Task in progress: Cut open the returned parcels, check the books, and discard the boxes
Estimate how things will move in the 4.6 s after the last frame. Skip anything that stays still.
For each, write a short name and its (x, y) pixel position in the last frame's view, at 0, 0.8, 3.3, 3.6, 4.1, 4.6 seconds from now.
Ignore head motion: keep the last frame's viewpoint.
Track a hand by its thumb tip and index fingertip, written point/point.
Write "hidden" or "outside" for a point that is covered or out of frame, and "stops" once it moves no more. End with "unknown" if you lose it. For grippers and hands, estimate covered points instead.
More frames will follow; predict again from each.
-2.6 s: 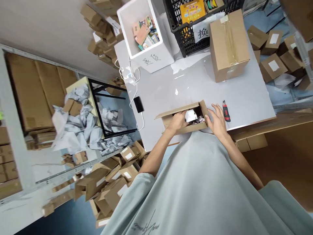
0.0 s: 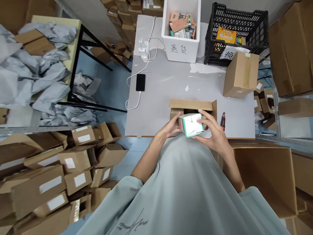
green and white product box: (191, 125) (200, 124) (177, 129) (180, 133) (186, 131) (188, 133)
left hand: (182, 111)/(189, 120) (190, 109)/(194, 117) unknown
right hand: (192, 135)/(193, 120) (205, 132)/(204, 121) (181, 131)/(177, 118) (178, 133)/(175, 125) (187, 130)/(184, 123) (193, 131)/(192, 128)

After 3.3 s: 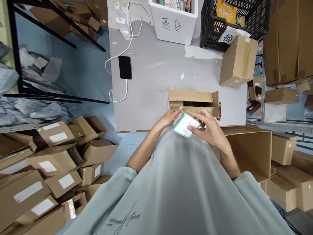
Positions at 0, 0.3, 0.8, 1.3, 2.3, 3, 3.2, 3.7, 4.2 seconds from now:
green and white product box: (186, 124) (186, 127) (192, 125) (194, 126) (197, 126) (200, 114) (199, 103) (195, 108) (187, 108)
right hand: (190, 126)/(185, 112) (187, 128)/(183, 120) (196, 125)/(193, 118) (201, 125)/(199, 122) (202, 124)/(208, 122) (202, 123)/(210, 105) (203, 102)/(213, 94) (208, 100)/(207, 89) (205, 108)/(204, 97)

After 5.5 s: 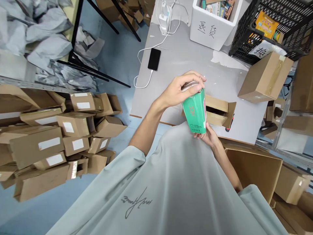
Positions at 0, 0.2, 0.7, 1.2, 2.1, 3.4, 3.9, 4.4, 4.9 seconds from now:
opened narrow cardboard box: (214, 111) (214, 111) (214, 111) (214, 111) (214, 111) (214, 111) (214, 111) (214, 111) (184, 119)
green and white product box: (195, 110) (195, 107) (197, 104) (201, 108) (205, 102) (243, 72) (284, 41) stops
left hand: (205, 86)/(202, 89) (206, 78)/(200, 83) (207, 71)/(203, 79) (209, 85)/(213, 77) (213, 65)/(205, 76) (287, 47)/(279, 42) outside (184, 94)/(180, 101) (158, 129)/(159, 113)
right hand: (204, 121)/(197, 126) (205, 117)/(194, 127) (206, 115)/(193, 123) (209, 119)/(199, 130) (211, 116)/(203, 117) (289, 75)/(270, 80) outside/(307, 54) (233, 120)/(227, 121) (210, 123)/(205, 118)

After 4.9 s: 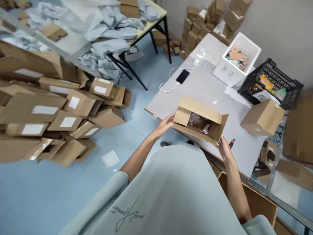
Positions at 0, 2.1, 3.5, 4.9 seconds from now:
opened narrow cardboard box: (199, 123) outside hidden hidden
right hand: (219, 133)/(213, 131) outside (184, 193)/(189, 181) outside

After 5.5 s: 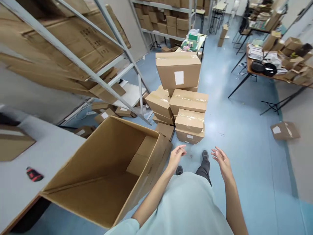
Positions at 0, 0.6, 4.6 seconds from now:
large taped parcel with white label: (178, 69) (178, 69) outside
left hand: (185, 150)/(186, 147) (190, 131)/(188, 130) unknown
right hand: (216, 151)/(214, 148) (214, 100)/(212, 102) outside

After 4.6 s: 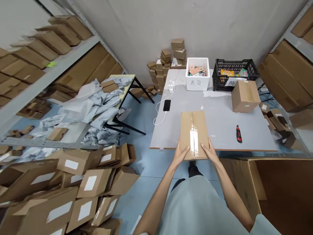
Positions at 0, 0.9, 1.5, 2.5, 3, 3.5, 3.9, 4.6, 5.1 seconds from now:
large taped parcel with white label: (194, 134) (187, 121) hidden hidden (190, 111) stops
left hand: (191, 145)/(182, 135) (190, 132)/(183, 121) outside outside outside outside outside unknown
right hand: (202, 143)/(206, 134) (198, 130)/(203, 129) outside outside outside outside outside unknown

